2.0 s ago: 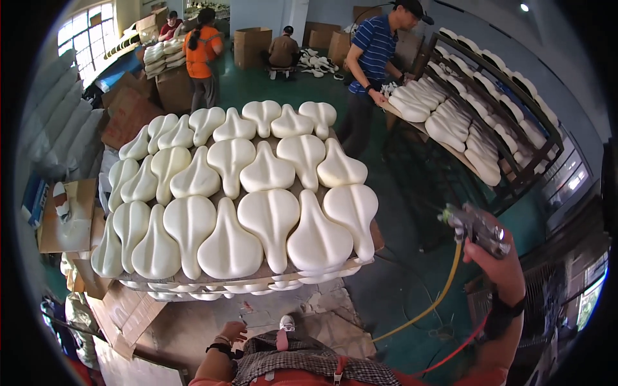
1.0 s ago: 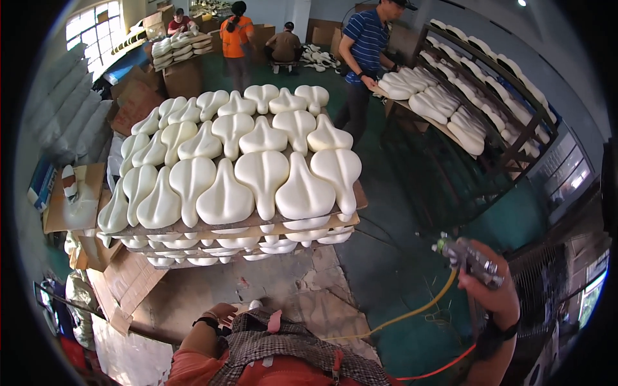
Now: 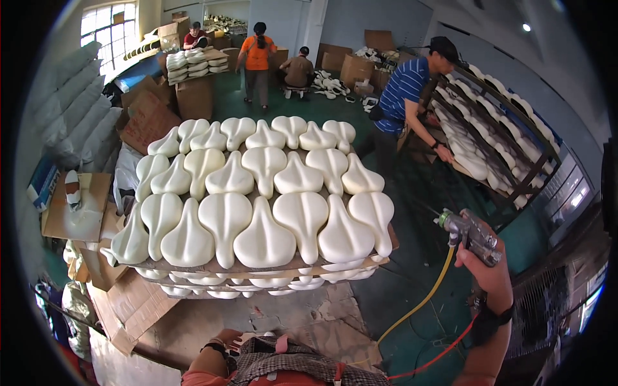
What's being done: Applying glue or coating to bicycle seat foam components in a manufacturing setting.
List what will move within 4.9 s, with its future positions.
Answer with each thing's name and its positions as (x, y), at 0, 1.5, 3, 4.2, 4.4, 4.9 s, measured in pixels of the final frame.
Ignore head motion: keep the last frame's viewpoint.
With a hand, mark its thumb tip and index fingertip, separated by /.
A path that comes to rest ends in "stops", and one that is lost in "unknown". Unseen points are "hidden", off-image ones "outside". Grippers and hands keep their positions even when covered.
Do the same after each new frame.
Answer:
metal spray gun with hoses: (470, 236) (453, 353) (347, 274) (358, 326) (370, 368) outside
left hand: (242, 333)/(241, 336) (221, 354)/(220, 355) (191, 334)/(192, 337) (189, 342)/(190, 345) (194, 344)/(195, 346) (186, 351)/(187, 353)
right hand: (466, 257)/(466, 224) (446, 366)/(455, 333) (331, 301)/(342, 253) (342, 351)/(356, 301) outside/(370, 351) outside

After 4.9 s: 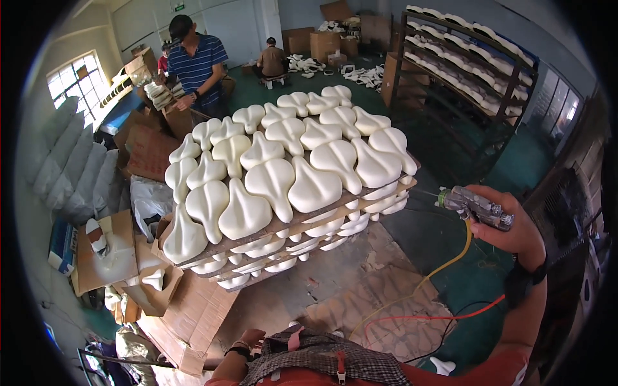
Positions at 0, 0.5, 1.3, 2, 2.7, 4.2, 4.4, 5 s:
metal spray gun with hoses: (475, 207) (433, 182) (320, 131) (383, 190) (429, 262) (230, 165) (226, 174) (292, 246)
left hand: (264, 332)/(265, 334) (249, 326)/(251, 329) (228, 325)/(231, 330) (242, 340)/(243, 341) (242, 340)/(244, 343) (213, 332)/(214, 336) (213, 327)/(215, 331) (226, 348)/(227, 348)
right hand: (476, 224)/(467, 186) (430, 207)/(421, 166) (312, 154)/(311, 120) (379, 211)/(365, 167) (430, 289)/(415, 239) (223, 193)/(232, 152) (222, 200)/(227, 157) (289, 275)/(283, 217)

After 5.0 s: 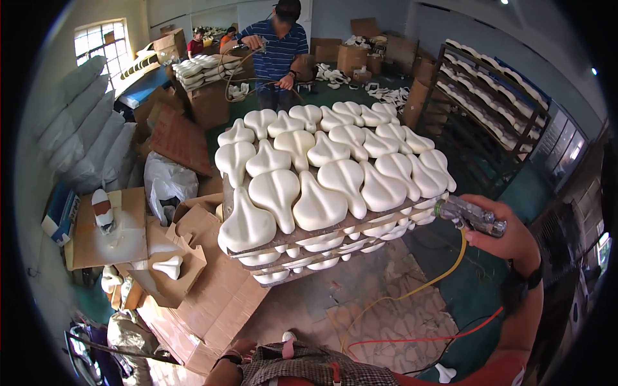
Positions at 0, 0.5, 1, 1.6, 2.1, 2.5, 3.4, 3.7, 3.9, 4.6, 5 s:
metal spray gun with hoses: (471, 215) (494, 231) (484, 249) (408, 178) (394, 183) (426, 229) (416, 226) (358, 165) (340, 154) (367, 217) (387, 242)
left hand: (257, 347)/(257, 347) (257, 346)/(257, 350) (248, 355)/(248, 355) (236, 369)/(237, 362) (236, 366)/(237, 360) (241, 364)/(242, 359) (244, 360)/(244, 358) (241, 367)/(240, 364) (241, 365)/(241, 362) (241, 362)/(239, 361) (244, 359)/(244, 360)
right hand: (470, 234)/(460, 198) (493, 254)/(488, 219) (481, 267)/(474, 230) (403, 204)/(398, 167) (394, 212)/(387, 171) (426, 259)/(417, 217) (415, 249)/(405, 211) (358, 193)/(352, 156) (336, 177)/(329, 143) (374, 243)/(357, 205) (390, 263)/(376, 224)

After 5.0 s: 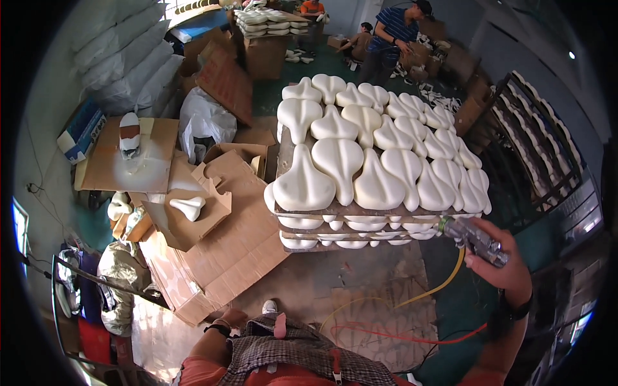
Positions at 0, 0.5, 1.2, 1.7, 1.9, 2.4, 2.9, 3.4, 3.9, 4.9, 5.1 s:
metal spray gun with hoses: (474, 240) (455, 184) (420, 125) (436, 168) (431, 240) (437, 260) (457, 258) (460, 260) (455, 292) (357, 367) (357, 367)
left hand: (245, 321)/(244, 321) (243, 325)/(240, 324) (239, 326)/(241, 326) (239, 329)/(238, 327) (240, 325)/(243, 328) (248, 332)/(249, 330) (251, 335)/(254, 333) (255, 337)/(257, 333) (256, 333)/(254, 331) (276, 300)/(278, 298) (272, 304)/(276, 299)
right hand: (471, 259)/(468, 223) (451, 204)/(449, 166) (414, 150)/(413, 116) (431, 195)/(429, 157) (433, 258)/(424, 216) (436, 278)/(432, 235) (452, 284)/(452, 244) (454, 281)/(455, 241) (448, 310)/(453, 280) (350, 371)/(355, 363) (351, 370)/(358, 363)

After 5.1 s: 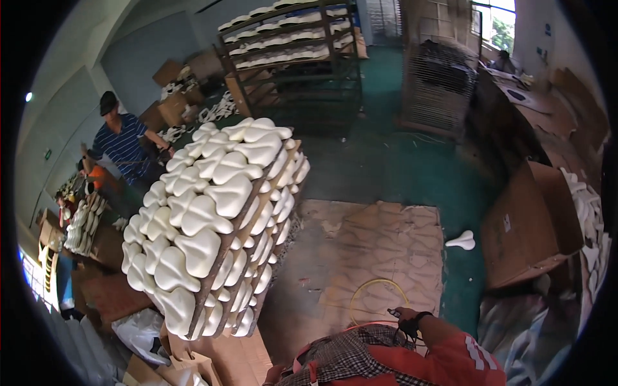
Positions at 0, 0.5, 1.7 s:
left hand: (288, 370)/(287, 364) (296, 374)/(297, 369) (296, 376)/(298, 371)

